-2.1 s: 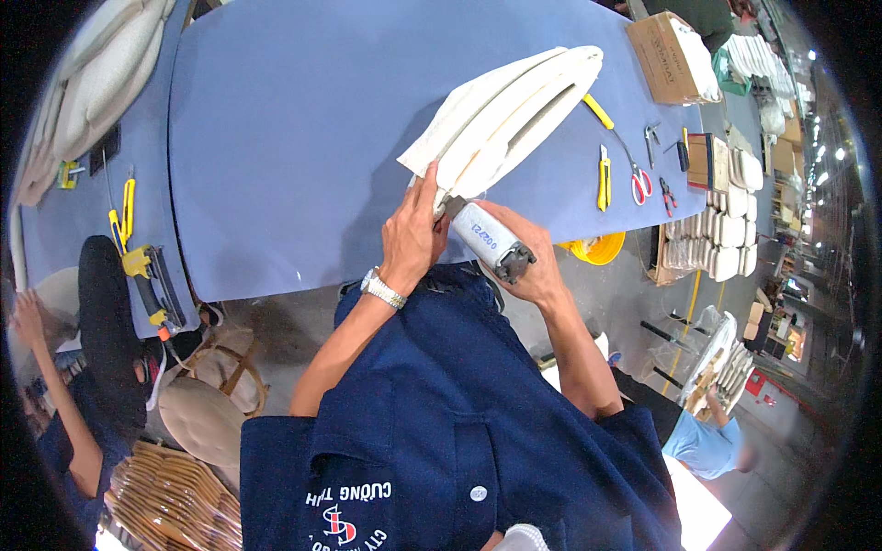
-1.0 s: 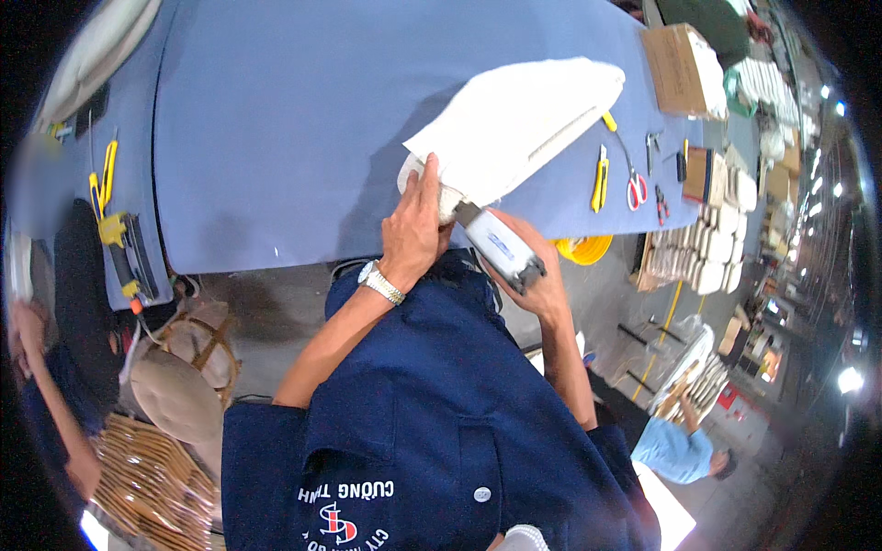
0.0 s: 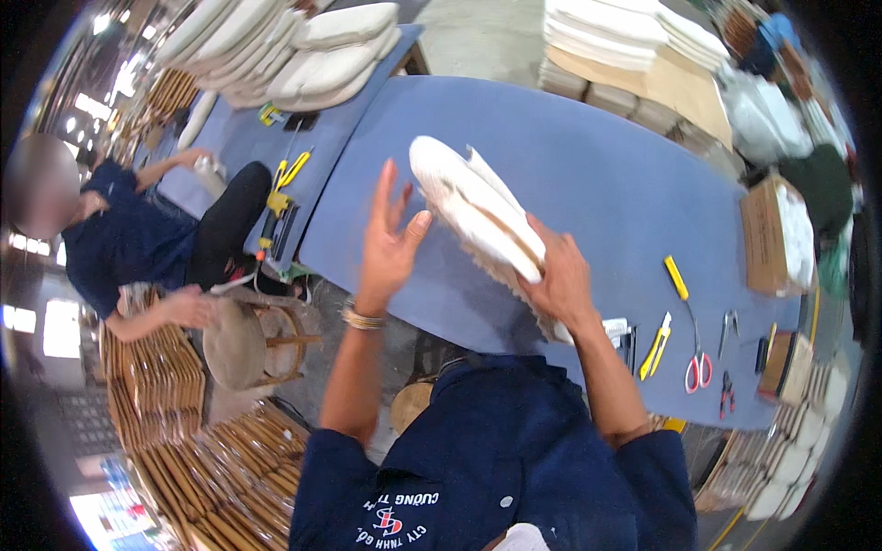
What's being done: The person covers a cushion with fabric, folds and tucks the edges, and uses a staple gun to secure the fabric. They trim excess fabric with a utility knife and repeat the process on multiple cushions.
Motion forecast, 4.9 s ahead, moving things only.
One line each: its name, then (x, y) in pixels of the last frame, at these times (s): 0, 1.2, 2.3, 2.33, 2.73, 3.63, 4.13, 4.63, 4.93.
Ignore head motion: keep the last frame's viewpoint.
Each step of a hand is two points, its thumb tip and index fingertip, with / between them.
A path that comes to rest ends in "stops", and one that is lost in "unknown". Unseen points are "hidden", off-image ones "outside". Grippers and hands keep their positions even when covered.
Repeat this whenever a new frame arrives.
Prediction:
cream fabric-covered cushion: (482, 227) (534, 279) (545, 300) (544, 301) (549, 297) stops
yellow utility knife: (656, 347) (654, 343) (596, 260) (595, 262) (596, 259) (580, 262) (582, 255) (590, 253) (591, 256)
left hand: (437, 228)/(419, 180) (562, 194)/(555, 170) (581, 210)/(576, 212) (581, 211)/(576, 213) (582, 209)/(578, 209) (578, 205)/(575, 208) (572, 211)/(572, 209) stops
right hand: (505, 278)/(518, 222) (646, 348)/(659, 349) (586, 240)/(587, 246) (586, 241)/(587, 247) (587, 238)/(588, 242) (573, 243)/(580, 242) (573, 232)/(576, 236) (579, 233)/(581, 241) (578, 236)/(578, 246)

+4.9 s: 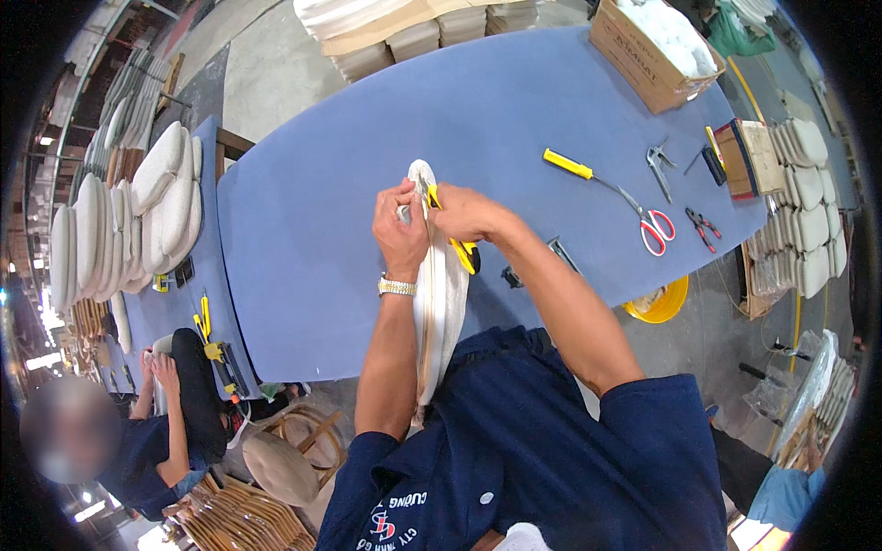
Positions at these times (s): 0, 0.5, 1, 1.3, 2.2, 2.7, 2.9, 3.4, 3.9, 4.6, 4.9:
cream fabric-covered cushion: (437, 289) (437, 292) (436, 289) (440, 288) (438, 296) (426, 299) (422, 296) (420, 298) (428, 297) stops
left hand: (415, 196)/(414, 199) (417, 199)/(416, 202) (428, 202)/(425, 199) (424, 197)/(421, 196) (423, 189)/(420, 191) (415, 186)/(415, 182) (410, 174)/(408, 172) (415, 179)/(409, 177) (445, 168)/(438, 164) stops
right hand: (431, 216)/(443, 219) (431, 223)/(443, 218) (438, 216)/(448, 218) (440, 217)/(452, 218) (436, 220)/(450, 213) (436, 218)/(445, 218) (433, 216)/(444, 215) (434, 214)/(448, 216) (435, 215)/(456, 212) (434, 210)/(452, 209) (434, 206)/(453, 204)

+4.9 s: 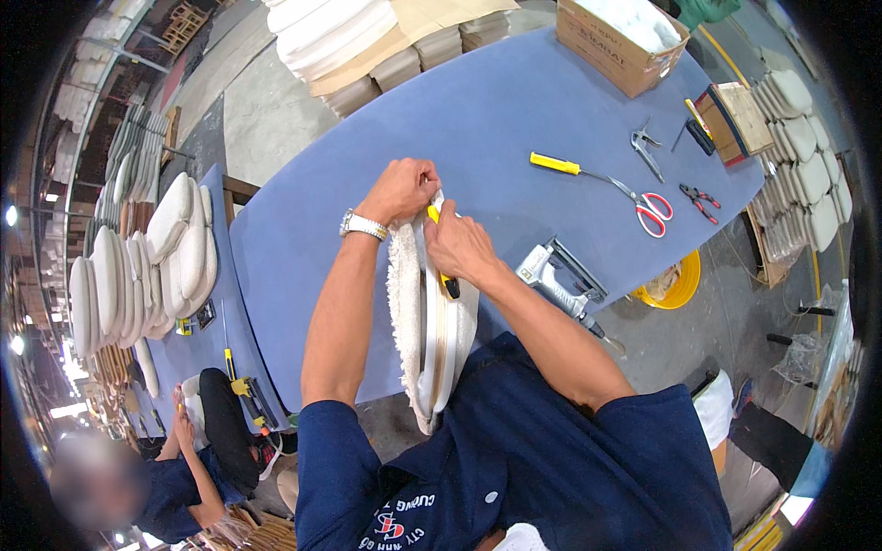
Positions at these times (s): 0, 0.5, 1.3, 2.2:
cream fabric-covered cushion: (436, 314) (442, 314) (456, 318) (396, 304)
yellow utility knife: (442, 252) (450, 254) (532, 218) (538, 217)
small white fabric scrap: hidden hidden (495, 221) (685, 270)
left hand: (436, 185)/(429, 183) (439, 172)/(431, 180) (492, 215)/(491, 213) (380, 201)/(367, 189)
right hand: (429, 222)/(448, 219) (440, 222)/(461, 219) (527, 197)/(530, 207) (677, 273)/(682, 271)

